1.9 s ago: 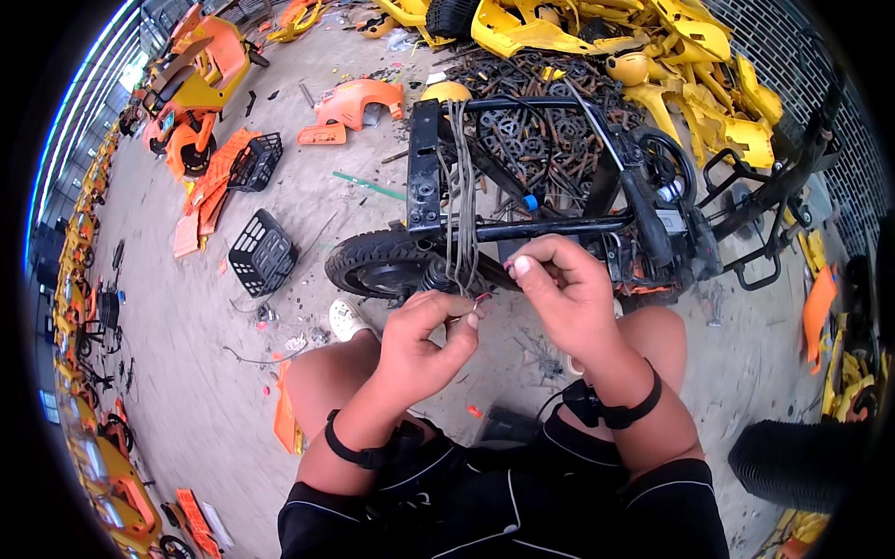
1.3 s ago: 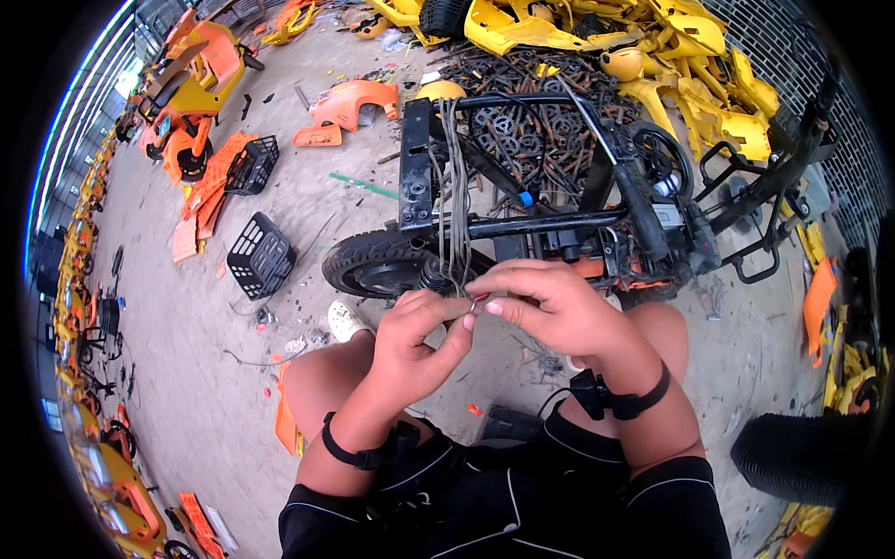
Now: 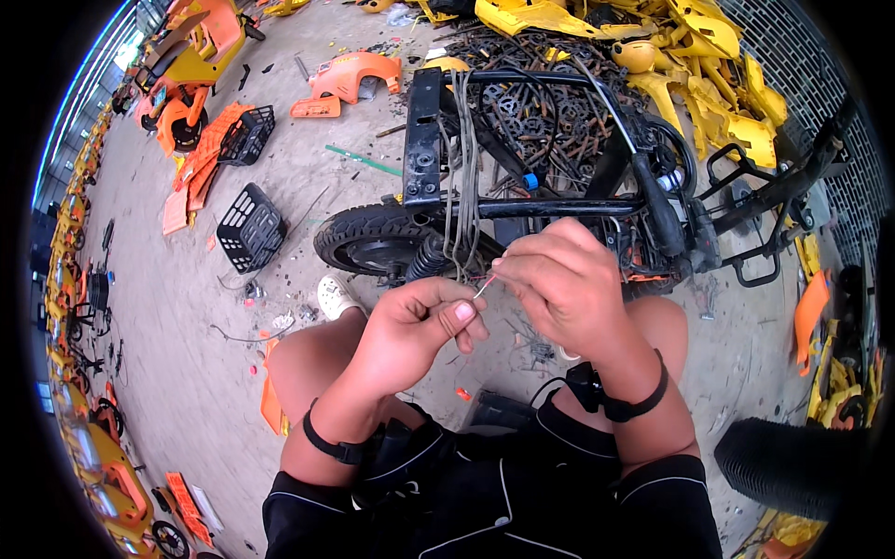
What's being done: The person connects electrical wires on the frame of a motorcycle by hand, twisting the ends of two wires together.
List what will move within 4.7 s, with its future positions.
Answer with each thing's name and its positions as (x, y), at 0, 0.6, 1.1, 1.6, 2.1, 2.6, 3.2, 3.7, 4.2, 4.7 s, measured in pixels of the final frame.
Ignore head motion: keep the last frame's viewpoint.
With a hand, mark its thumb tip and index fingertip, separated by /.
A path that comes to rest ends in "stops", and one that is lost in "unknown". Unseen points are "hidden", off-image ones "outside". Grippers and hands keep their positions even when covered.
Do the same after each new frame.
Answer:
thin red electrical wire: (489, 281) (481, 285) (473, 275) (469, 267) (468, 274) (472, 285) (469, 281) (466, 273) (479, 293) (489, 290)
left hand: (470, 305)/(481, 308) (471, 309)/(484, 302) (464, 301)/(477, 293) (468, 303)/(469, 285) (465, 306)/(464, 288) (464, 310)/(464, 293) (463, 303)/(465, 284) (464, 305)/(464, 286) (468, 314)/(473, 295) (471, 317)/(481, 299)
right hand: (515, 278)/(503, 267) (507, 285)/(492, 276) (490, 292)/(487, 271) (481, 296)/(480, 275) (478, 299)/(482, 286) (478, 299)/(479, 284) (480, 297)/(479, 275) (482, 305)/(478, 280) (485, 305)/(492, 294) (495, 295)/(501, 286)

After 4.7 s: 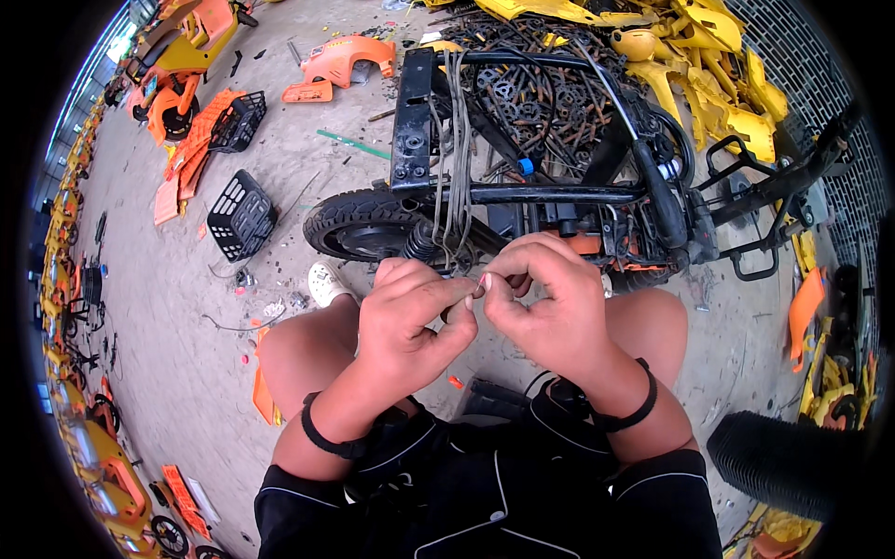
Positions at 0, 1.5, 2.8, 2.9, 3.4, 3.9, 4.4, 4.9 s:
thin red electrical wire: (482, 279) (490, 262) (477, 271) (480, 272) (480, 248) (486, 241) (490, 258) (488, 280)
left hand: (463, 307)/(474, 289) (463, 313)/(473, 301) (454, 289)/(472, 282) (454, 289)/(473, 282) (409, 284)/(433, 277) (439, 303)/(466, 288) (443, 293)/(472, 290) (481, 317)/(496, 308)
right hand: (488, 285)/(495, 276) (494, 253)/(504, 247) (485, 301)/(484, 276) (486, 299)/(485, 278) (530, 237)/(532, 230) (534, 231)/(533, 224) (534, 236)/(534, 226) (504, 278)/(495, 254)

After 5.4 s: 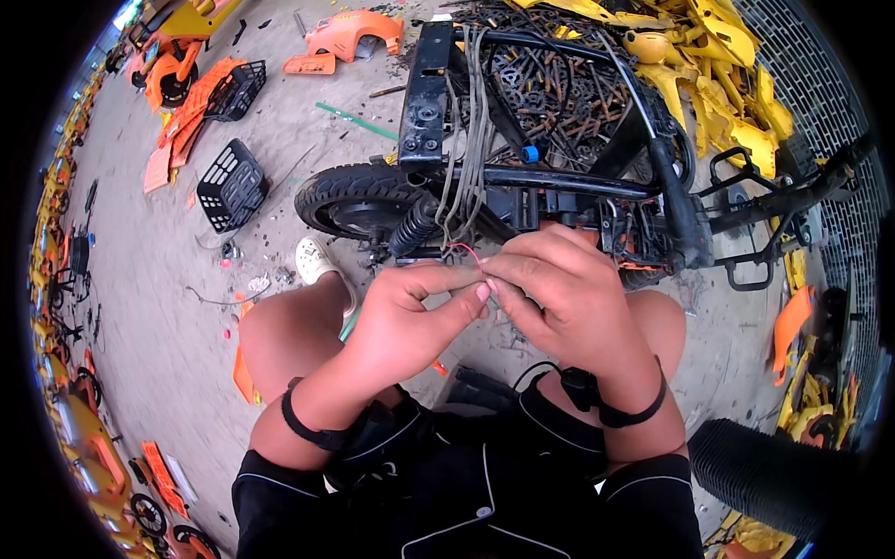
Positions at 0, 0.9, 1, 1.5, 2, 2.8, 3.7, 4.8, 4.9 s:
thin red electrical wire: (468, 250) (474, 255) (478, 255) (476, 243) (468, 242) (489, 260) (471, 228) (466, 218) (465, 219)
left hand: (482, 297)/(492, 280) (470, 296)/(477, 282) (472, 297)/(479, 283) (475, 279)/(478, 260) (471, 280)/(471, 265) (473, 294)/(480, 281) (474, 270)/(483, 246) (463, 265)/(471, 237) (461, 266)/(468, 242)
right hand: (497, 291)/(492, 266) (498, 282)/(497, 262) (506, 273)/(507, 256) (499, 275)/(496, 252) (496, 279)/(489, 259) (513, 259)/(515, 248) (489, 266)/(499, 254) (478, 267)/(479, 239) (478, 268)/(479, 240)

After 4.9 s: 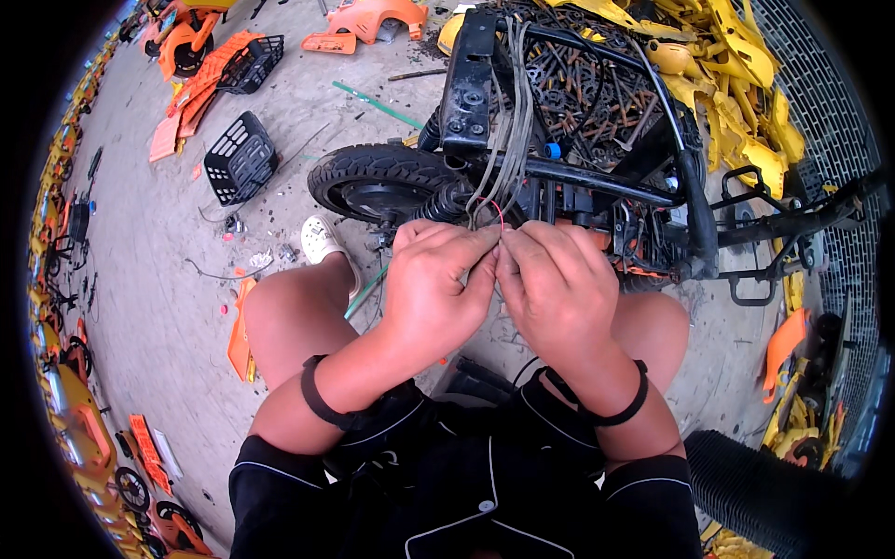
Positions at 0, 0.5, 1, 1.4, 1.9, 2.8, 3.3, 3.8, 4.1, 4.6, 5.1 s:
thin red electrical wire: (498, 208) (503, 217) (507, 225) (510, 223) (503, 213) (505, 223) (523, 231) (546, 235) (511, 248) (534, 237) (555, 246)
left hand: (488, 255)/(498, 231) (488, 263)/(499, 246) (488, 266)/(501, 248) (495, 263)/(508, 247) (493, 262)/(507, 238) (493, 263)/(508, 243) (495, 274)/(513, 258) (496, 277)/(511, 259) (496, 278)/(507, 259) (498, 287)/(508, 287) (495, 346)/(505, 355)
right hand: (506, 258)/(513, 231) (510, 259)/(517, 244) (526, 253)/(533, 244) (526, 249)/(533, 238) (515, 258)/(518, 226) (517, 243)/(528, 229) (533, 226)/(543, 219) (554, 242)/(562, 242) (531, 267)/(536, 255) (560, 228)/(553, 211) (575, 219)/(576, 209)

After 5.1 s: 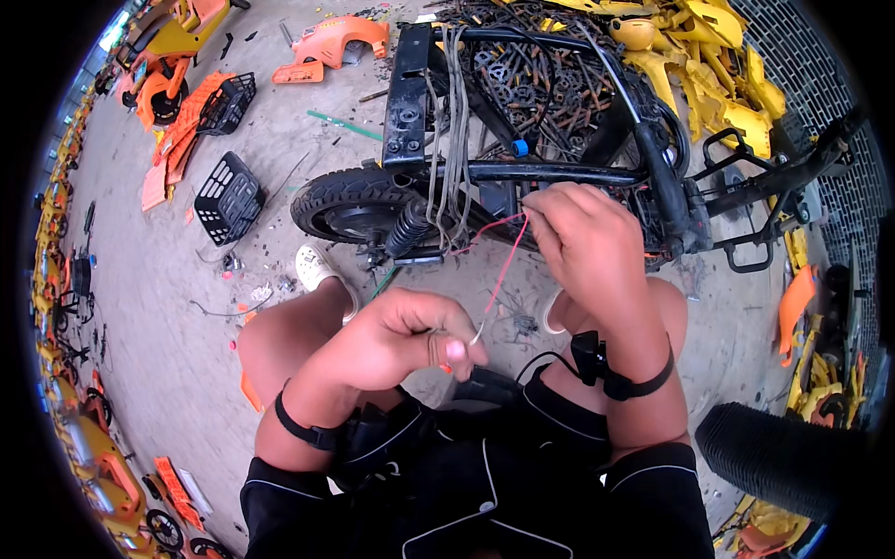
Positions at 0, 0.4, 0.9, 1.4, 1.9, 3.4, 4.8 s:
thin red electrical wire: (515, 245) (514, 247) (514, 232) (490, 268) (486, 299) (474, 274) (499, 242)
left hand: (466, 351)/(478, 358) (486, 347)/(495, 345) (483, 319)/(504, 321) (480, 313)/(494, 321) (469, 319)/(479, 315) (469, 292)/(473, 272) (478, 305)/(485, 293)
right hand: (536, 214)/(535, 203) (536, 216)/(542, 204) (549, 223)/(550, 209) (533, 268)/(525, 233) (511, 303)/(504, 293) (486, 282)/(486, 265) (509, 242)/(515, 235)

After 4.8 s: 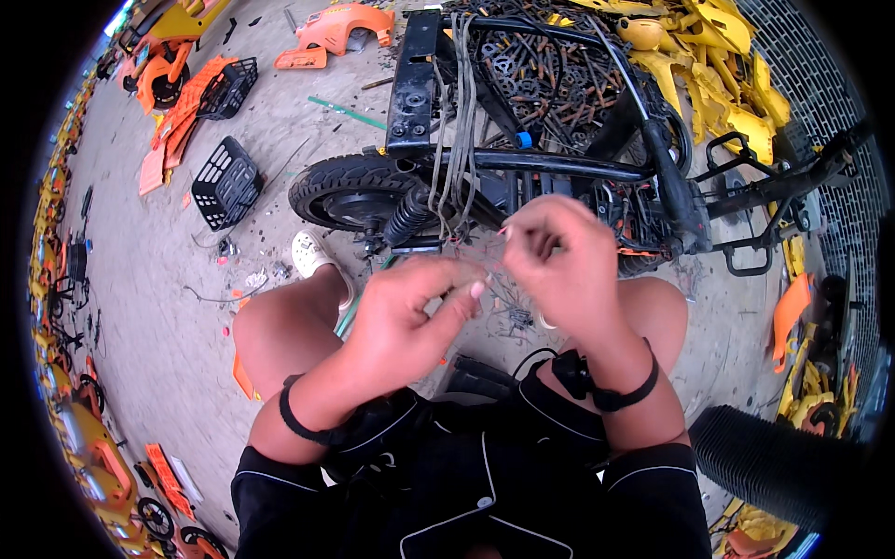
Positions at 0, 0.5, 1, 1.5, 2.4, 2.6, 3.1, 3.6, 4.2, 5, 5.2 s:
thin red electrical wire: (501, 233) (479, 256) (441, 242) (456, 243) (487, 263) (490, 260) (476, 270) (479, 274) (468, 268) (462, 249) (460, 248)
left hand: (477, 297)/(484, 285) (462, 281)/(474, 273) (359, 230)/(387, 223) (331, 246)/(360, 246) (459, 286)/(471, 287) (462, 289)/(470, 290) (469, 293)/(478, 282) (468, 304)/(478, 291) (467, 297)/(478, 288) (459, 285)/(463, 268) (456, 287)/(459, 271)
right hand: (510, 233)/(517, 227) (522, 274)/(532, 270) (483, 287)/(490, 286) (554, 264)/(563, 262) (502, 260)/(496, 252) (507, 257)/(502, 250) (491, 271)/(484, 263) (492, 275)/(489, 268) (473, 268)/(468, 262) (477, 277)/(477, 258) (476, 283)/(477, 262)

